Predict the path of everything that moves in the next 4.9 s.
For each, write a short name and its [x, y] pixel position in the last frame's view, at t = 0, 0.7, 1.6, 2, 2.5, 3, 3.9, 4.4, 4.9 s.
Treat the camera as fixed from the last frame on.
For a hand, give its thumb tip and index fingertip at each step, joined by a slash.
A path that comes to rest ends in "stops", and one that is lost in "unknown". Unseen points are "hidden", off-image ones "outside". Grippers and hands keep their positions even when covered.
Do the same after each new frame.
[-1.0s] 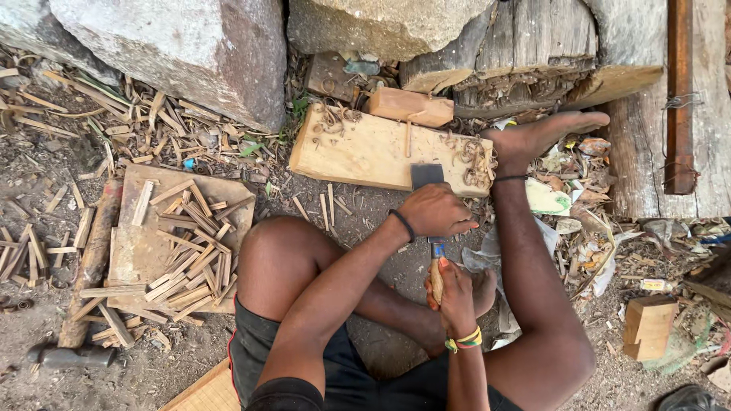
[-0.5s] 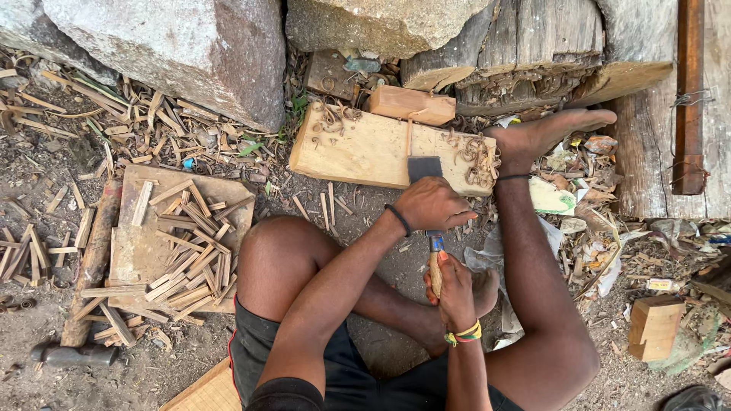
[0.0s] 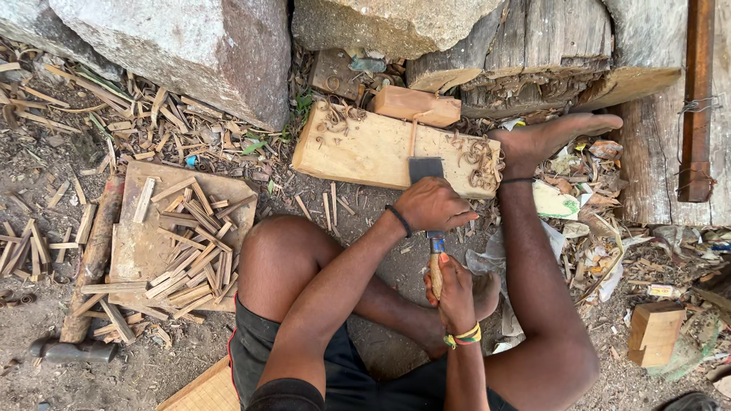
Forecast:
wide-blade chisel with wooden handle: [435, 231] [429, 228] [419, 187] [427, 198] [442, 233] [449, 231] [417, 230] [415, 228] [412, 199]
left hand: [474, 219]/[454, 214] [471, 209]/[446, 206] [465, 170]/[449, 162] [440, 183]/[436, 166] [410, 162]/[411, 146] [404, 160]/[410, 132] [460, 229]/[440, 219] [454, 216]/[436, 211] [452, 190]/[432, 184]
right hand: [446, 255]/[430, 267] [438, 253]/[422, 267] [423, 213]/[410, 224] [434, 220]/[415, 230] [439, 259]/[431, 265] [446, 260]/[433, 265] [430, 256]/[409, 268] [422, 253]/[407, 266] [418, 221]/[401, 238]

